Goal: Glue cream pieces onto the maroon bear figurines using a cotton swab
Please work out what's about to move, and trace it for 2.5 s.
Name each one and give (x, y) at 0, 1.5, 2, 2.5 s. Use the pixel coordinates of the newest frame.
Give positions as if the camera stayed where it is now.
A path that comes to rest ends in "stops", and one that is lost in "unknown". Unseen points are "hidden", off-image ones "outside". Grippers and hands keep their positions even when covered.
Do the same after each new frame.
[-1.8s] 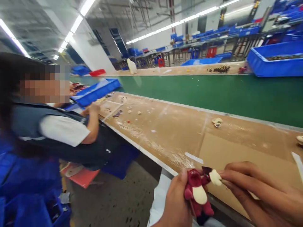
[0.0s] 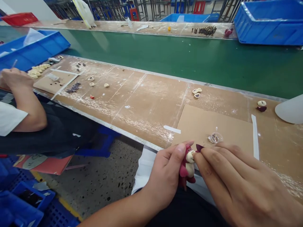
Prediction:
maroon bear figurine: (188, 165) hidden hidden (302, 189)
cream muzzle piece: (191, 156) hidden hidden (283, 177)

